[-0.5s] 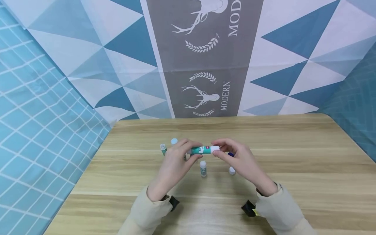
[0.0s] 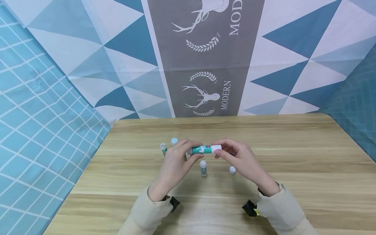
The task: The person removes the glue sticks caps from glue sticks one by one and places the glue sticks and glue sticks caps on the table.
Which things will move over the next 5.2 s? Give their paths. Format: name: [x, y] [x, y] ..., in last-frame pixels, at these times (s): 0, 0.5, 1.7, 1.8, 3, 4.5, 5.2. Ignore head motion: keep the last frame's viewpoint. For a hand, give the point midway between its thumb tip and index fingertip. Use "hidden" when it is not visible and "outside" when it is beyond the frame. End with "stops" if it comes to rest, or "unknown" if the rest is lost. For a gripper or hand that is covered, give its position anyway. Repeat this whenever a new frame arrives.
green glue stick: [201, 149] [201, 148] [175, 149] [174, 149] [168, 160] stops
white glue stick cap: [216, 149] [220, 147] [236, 143] [236, 143] [247, 156] [248, 160] hidden
left hand: [199, 152] [197, 150] [173, 152] [172, 152] [164, 162] [169, 158] [180, 159]
right hand: [211, 150] [214, 148] [231, 145] [231, 146] [245, 157] [245, 163] [236, 152]

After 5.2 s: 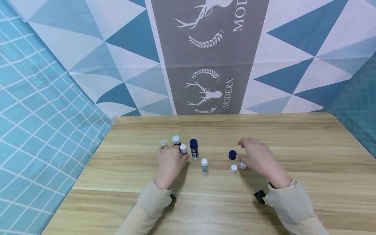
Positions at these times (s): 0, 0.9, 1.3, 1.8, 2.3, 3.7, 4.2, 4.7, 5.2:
green glue stick: [184, 153] [185, 154] [194, 158] [202, 154] [205, 155] [202, 151] [197, 150] [194, 149] [191, 152]
white glue stick cap: [183, 148] [189, 151] [202, 155] [213, 152] [218, 152] [226, 147] [228, 146] [229, 146] [231, 147]
left hand: [181, 157] [183, 156] [193, 159] [202, 156] [207, 157] [200, 153] [195, 151] [192, 148] [188, 152]
right hand: [238, 151] [221, 153] [212, 152] [213, 150] [214, 153] [221, 150] [224, 147] stops

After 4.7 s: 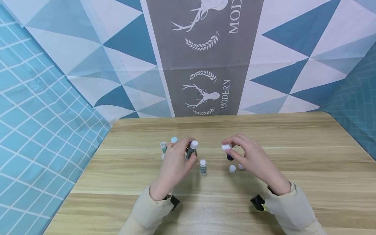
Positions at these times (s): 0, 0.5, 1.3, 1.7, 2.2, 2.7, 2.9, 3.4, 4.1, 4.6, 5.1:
green glue stick: [192, 150] [189, 153] [187, 154] [186, 155] [184, 155] [183, 152] [182, 153] [182, 153] hidden hidden hidden
white glue stick cap: [226, 147] [229, 148] [234, 152] [238, 156] [240, 164] [243, 170] [241, 171] [241, 174] stops
left hand: [190, 149] [186, 153] [185, 156] [183, 157] [181, 157] [178, 154] [177, 155] [178, 154] [188, 154] [189, 155] [190, 150]
right hand: [222, 148] [223, 149] [230, 153] [234, 157] [237, 165] [241, 172] [239, 174] [240, 178] [239, 177] [239, 170] [227, 148]

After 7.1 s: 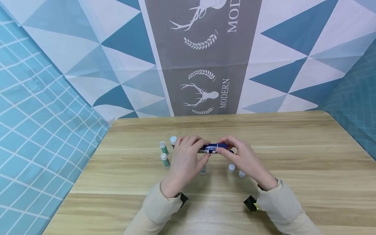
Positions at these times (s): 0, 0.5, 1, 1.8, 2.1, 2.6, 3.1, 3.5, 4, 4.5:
dark blue glue stick: [208, 149] [208, 149] [208, 149] [207, 147] [205, 145] [201, 143] [197, 141] [196, 144] [195, 147] hidden
dark blue glue stick cap: [223, 147] [223, 147] [224, 147] [225, 146] [228, 145] [233, 145] [238, 147] [244, 152] [249, 165] hidden
left hand: [206, 150] [207, 150] [206, 150] [203, 148] [201, 146] [198, 144] [194, 143] [193, 146] [193, 148] unknown
right hand: [213, 148] [214, 149] [215, 148] [218, 147] [220, 147] [225, 147] [233, 149] [241, 154] [246, 169] unknown

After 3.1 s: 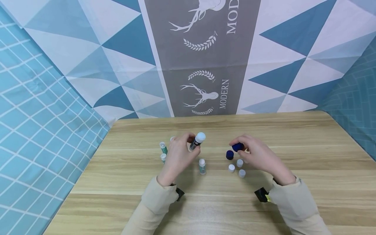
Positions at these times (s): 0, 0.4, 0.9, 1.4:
dark blue glue stick cap: [238, 147] [244, 152] [249, 165] hidden
right hand: [232, 149] [240, 154] [246, 169] unknown

